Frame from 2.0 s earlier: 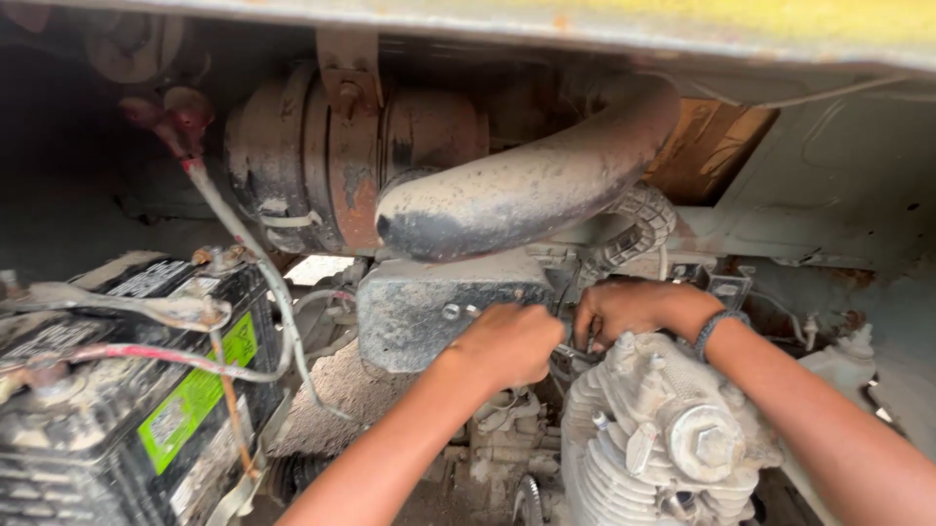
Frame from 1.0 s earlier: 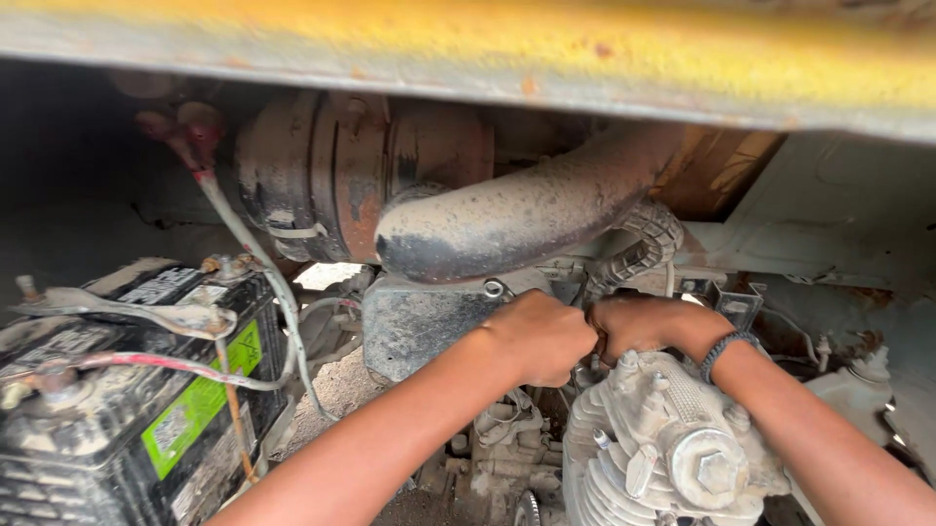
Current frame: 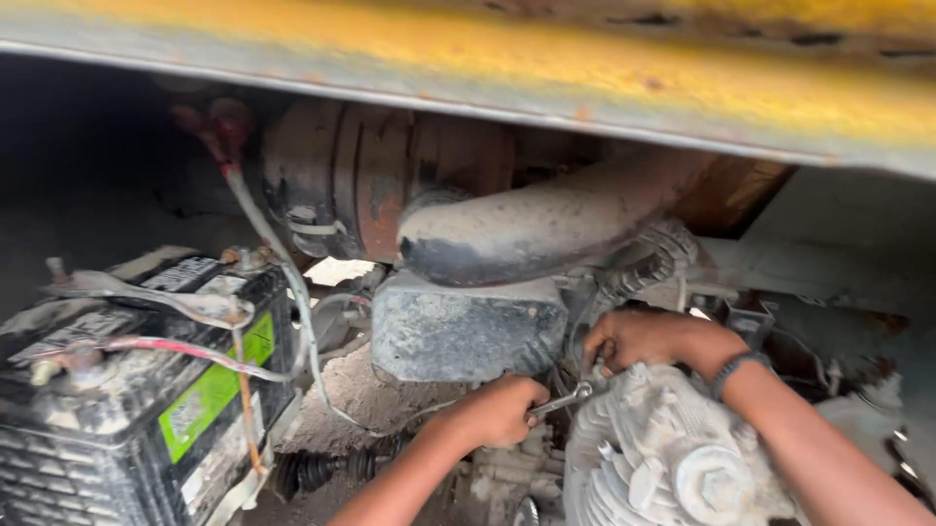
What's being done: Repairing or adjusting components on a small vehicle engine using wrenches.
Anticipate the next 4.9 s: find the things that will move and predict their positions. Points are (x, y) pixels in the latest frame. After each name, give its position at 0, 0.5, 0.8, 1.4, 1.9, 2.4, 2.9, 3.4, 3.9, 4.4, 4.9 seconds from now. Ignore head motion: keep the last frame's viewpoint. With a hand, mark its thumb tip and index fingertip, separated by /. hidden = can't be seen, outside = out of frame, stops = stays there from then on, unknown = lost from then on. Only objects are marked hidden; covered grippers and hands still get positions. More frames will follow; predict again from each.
silver double-ended ring wrench: (524, 418) (556, 415) (553, 421) (550, 415) (545, 417) (546, 413) (544, 417) (546, 418) (545, 420) (543, 416) (545, 411)
left hand: (523, 425)/(534, 415) (597, 390)/(580, 377) (593, 378)/(577, 370) (576, 374)/(568, 371) (571, 379)/(576, 377) (577, 377)/(574, 377) (576, 380)/(576, 380) (570, 379)/(572, 378) (565, 375)/(563, 372) stops
right hand: (606, 378)/(589, 372) (597, 353)/(587, 351) (597, 352)/(588, 350) (593, 343)/(588, 345) (595, 340)/(588, 342) (591, 345)/(583, 341) (589, 346)/(582, 342) stops

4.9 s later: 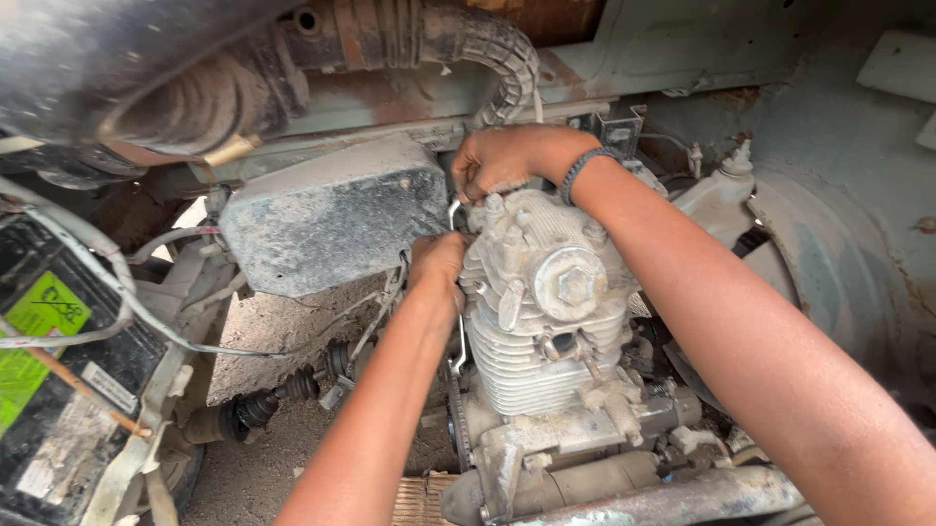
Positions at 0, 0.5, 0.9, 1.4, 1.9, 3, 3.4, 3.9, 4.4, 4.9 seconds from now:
left hand: (470, 240)/(469, 242) (469, 237)/(473, 240) (476, 238)/(479, 242) (472, 228)/(469, 230) (475, 238)/(473, 233) (465, 231)/(469, 233) (475, 241)/(479, 241) (474, 242)/(476, 238) (484, 236)/(490, 239) (474, 241)/(487, 241)
right hand: (471, 204)/(466, 204) (475, 201)/(457, 182) (462, 191)/(460, 193) (464, 185)/(463, 184) (461, 184)/(461, 186) (465, 183)/(461, 185) (463, 186)/(461, 185) (462, 185)/(461, 184) (467, 182)/(464, 185) (468, 178)/(465, 174)

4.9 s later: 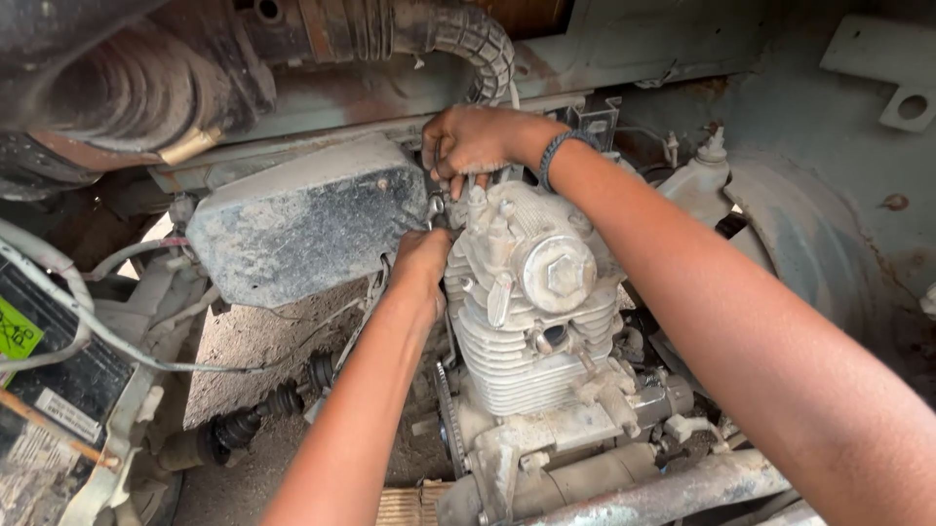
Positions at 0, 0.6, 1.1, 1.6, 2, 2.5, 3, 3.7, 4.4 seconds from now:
left hand: (450, 237)/(463, 237) (457, 230)/(456, 232) (450, 235)/(449, 232) (444, 231)/(442, 230) (442, 232)/(448, 232) (443, 233)/(453, 232) (444, 234)/(451, 236) (448, 230)/(453, 233) (444, 235)/(446, 239)

